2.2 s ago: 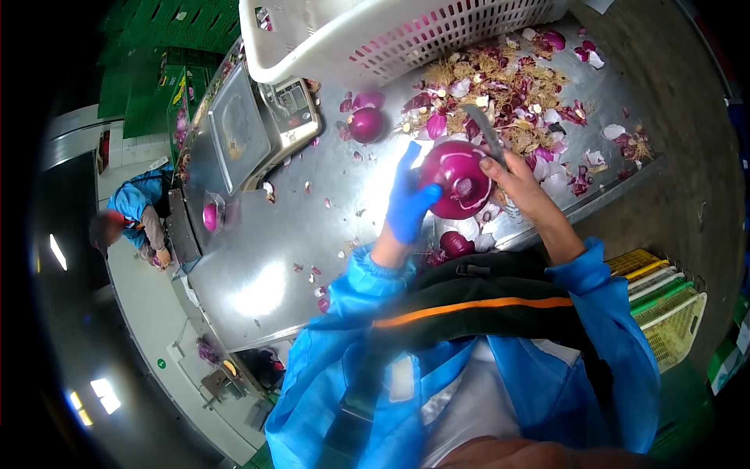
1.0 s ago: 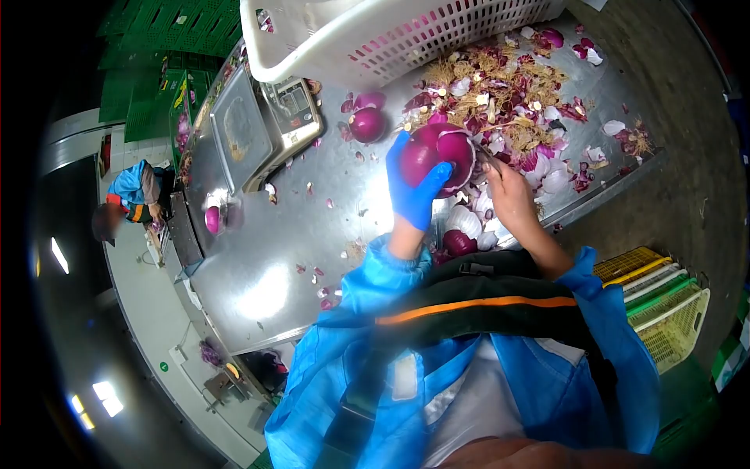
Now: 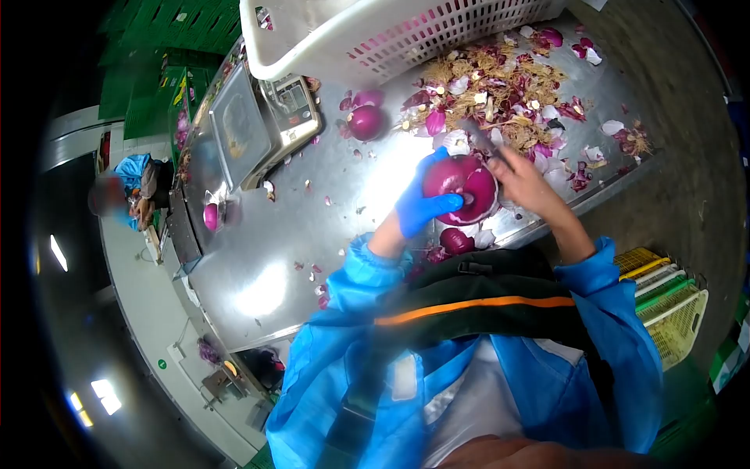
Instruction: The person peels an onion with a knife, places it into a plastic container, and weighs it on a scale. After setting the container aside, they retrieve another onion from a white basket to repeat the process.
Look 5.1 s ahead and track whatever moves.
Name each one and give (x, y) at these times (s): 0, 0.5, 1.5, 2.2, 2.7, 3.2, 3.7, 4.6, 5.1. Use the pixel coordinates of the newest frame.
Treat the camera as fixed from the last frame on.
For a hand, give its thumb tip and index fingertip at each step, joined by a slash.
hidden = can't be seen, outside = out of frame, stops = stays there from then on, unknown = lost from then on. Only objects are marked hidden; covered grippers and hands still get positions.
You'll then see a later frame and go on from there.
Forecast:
large red onion: (459, 189) (439, 169) (434, 167) (443, 180) (446, 178) (440, 165) (438, 171) (452, 185) (462, 190)
curved knife: (489, 145) (481, 172) (470, 159) (461, 188) (492, 140) (481, 161) (482, 177) (465, 187) (503, 145)
left hand: (457, 197)/(447, 153) (435, 170)/(426, 142) (433, 160)/(418, 143) (450, 182)/(428, 150) (445, 181)/(435, 145) (431, 163)/(424, 138) (436, 171)/(426, 141) (453, 184)/(446, 152) (457, 190)/(456, 153)
right hand: (484, 165)/(483, 151) (493, 188)/(495, 159) (479, 167)/(476, 157) (474, 190)/(474, 157) (487, 161)/(498, 135) (475, 176)/(480, 150) (512, 171)/(503, 150) (482, 191)/(478, 155) (498, 167)/(501, 157)

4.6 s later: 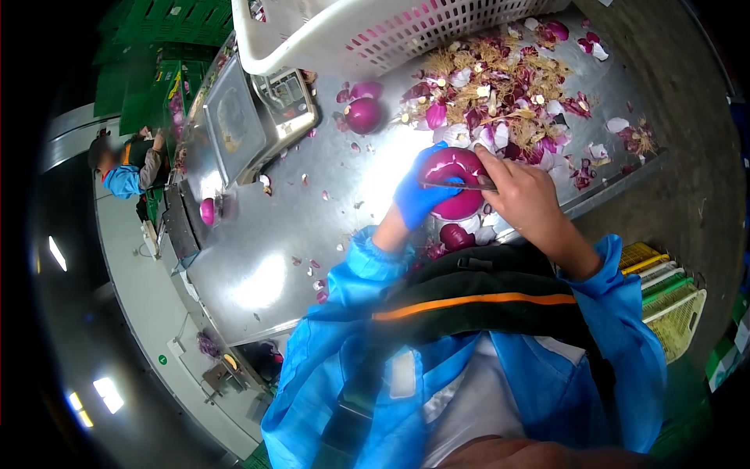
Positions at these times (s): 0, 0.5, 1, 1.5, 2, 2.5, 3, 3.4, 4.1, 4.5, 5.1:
large red onion: (454, 183) (464, 189) (458, 202) (470, 173) (441, 165) (442, 166) (447, 172) (460, 195) (449, 182) (460, 203) (449, 182)
curved knife: (466, 185) (506, 141) (468, 189) (512, 140) (487, 182) (497, 160) (492, 158) (497, 138) (491, 176) (510, 135) (496, 152)
left hand: (455, 182)/(447, 148) (459, 190)/(458, 149) (466, 214)/(465, 164) (439, 169)/(439, 133) (428, 159)/(424, 133) (441, 164)/(419, 139) (439, 168)/(426, 140) (453, 199)/(449, 152) (461, 195)/(431, 147) (471, 217)/(445, 161) (427, 185)/(445, 143)
right hand: (484, 190)/(480, 153) (500, 164)/(504, 153) (490, 185)/(486, 168) (508, 156)/(491, 147) (513, 191)/(505, 159) (503, 173)/(502, 151) (482, 169)/(485, 139) (494, 156)/(499, 147) (511, 188)/(510, 159) (508, 152)/(505, 153) (491, 172)/(494, 164)

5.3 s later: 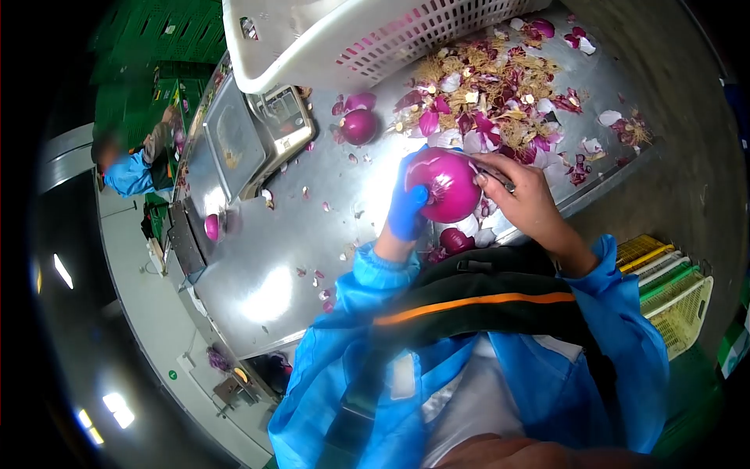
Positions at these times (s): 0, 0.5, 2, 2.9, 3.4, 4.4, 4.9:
large red onion: (443, 184) (438, 184) (449, 185) (452, 198) (455, 195) (440, 181) (442, 179)
curved knife: (487, 170) (490, 149) (468, 178) (457, 190) (480, 154) (484, 168) (460, 192)
left hand: (422, 187)/(436, 150) (399, 173)/(437, 150) (450, 192)/(433, 151) (461, 213)/(442, 162) (462, 216)/(441, 146) (413, 177)/(441, 155) (417, 171)/(442, 157)
right hand: (481, 181)/(477, 157) (486, 173)/(490, 158) (484, 169)/(482, 154) (476, 193)/(476, 174) (477, 177)/(473, 158) stops

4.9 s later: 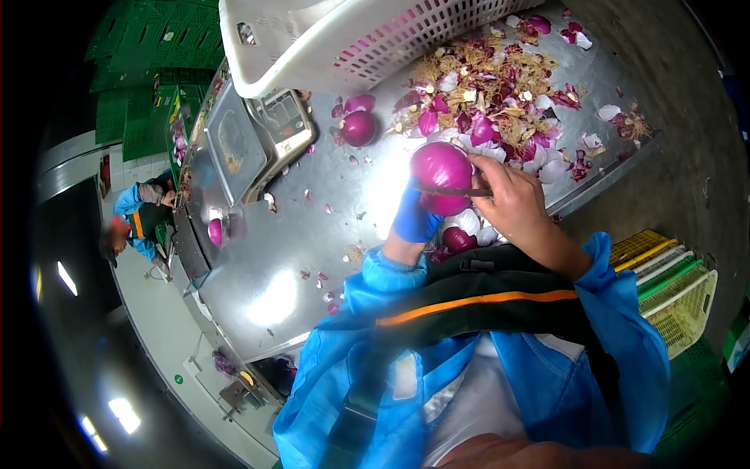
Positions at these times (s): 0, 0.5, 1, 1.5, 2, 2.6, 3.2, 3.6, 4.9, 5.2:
large red onion: (442, 178) (443, 176) (445, 181) (452, 191) (456, 195) (444, 189) (455, 197) (447, 199) (453, 220) (416, 220)
curved knife: (459, 191) (472, 153) (481, 152) (497, 135) (462, 185) (503, 135) (489, 138) (459, 204) (484, 176) (456, 197)
left hand: (416, 171)/(441, 156) (425, 173)/(440, 146) (417, 179)/(443, 154) (440, 200)/(445, 150) (465, 226)/(445, 149) (436, 207)/(436, 150) (437, 196)/(448, 161) (457, 214)/(437, 158) (412, 200)/(453, 184) (369, 211)/(427, 198)
right hand: (476, 185)/(473, 158) (475, 174)/(477, 154) (479, 170)/(480, 149) (489, 157)/(489, 146) (476, 185)/(471, 164) (497, 156)/(503, 145) (485, 166)/(493, 138) (480, 195)/(485, 176) (483, 191)/(485, 185) (449, 225)/(453, 182)

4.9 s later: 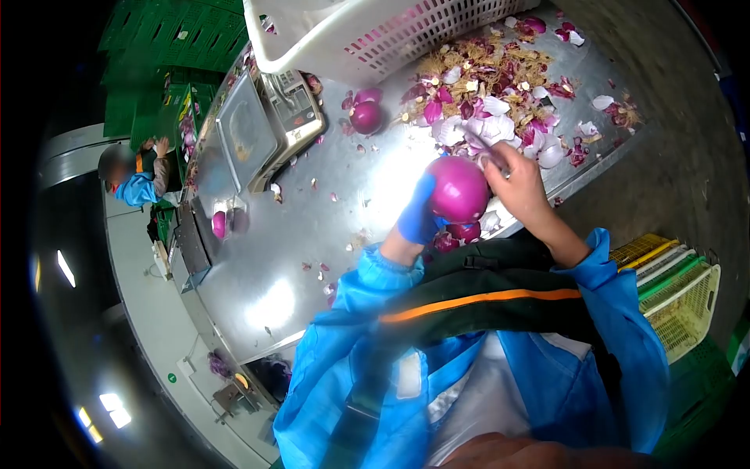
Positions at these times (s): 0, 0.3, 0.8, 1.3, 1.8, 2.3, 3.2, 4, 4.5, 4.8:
large red onion: (457, 190) (422, 193) (399, 200) (381, 217) (392, 214) (399, 211) (387, 214) (270, 221) (235, 247) (235, 247)
curved knife: (486, 149) (460, 165) (426, 175) (399, 205) (405, 198) (410, 199) (439, 203) (376, 200) (353, 216) hidden
clear plastic container: hidden hidden hidden hidden hidden hidden (388, 216) (275, 221) (242, 247) (242, 247)
left hand: (419, 167)/(457, 158) (376, 182)/(432, 172) (397, 213)/(372, 185) (355, 217)/(390, 205) (374, 217)/(386, 208) (406, 220)/(395, 203) (370, 193)/(371, 178) (266, 238)/(267, 233) (259, 254)/(259, 256) (266, 275)/(266, 273)
right hand: (486, 161)/(487, 158) (453, 190)/(457, 154) (416, 203)/(422, 180) (392, 231)/(398, 198) (400, 231)/(404, 189) (411, 221)/(413, 196) (438, 224)/(448, 212) (379, 217)/(378, 213) (355, 232)/(357, 217) (327, 269)/(322, 240)

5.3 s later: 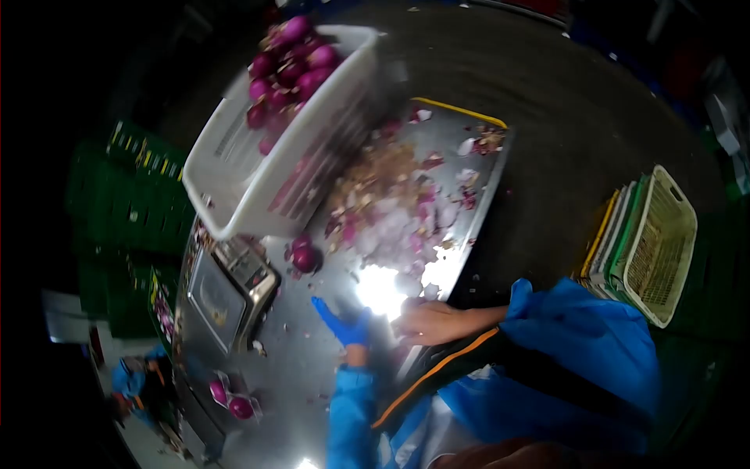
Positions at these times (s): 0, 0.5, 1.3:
pile of onion peels and roots: (387, 205) (406, 170) (494, 77)
left hand: (365, 308)/(318, 298) (427, 201)/(377, 179) (471, 87)/(448, 65)
right hand: (405, 342)/(396, 325) (538, 233)/(537, 224) (562, 122)/(563, 118)

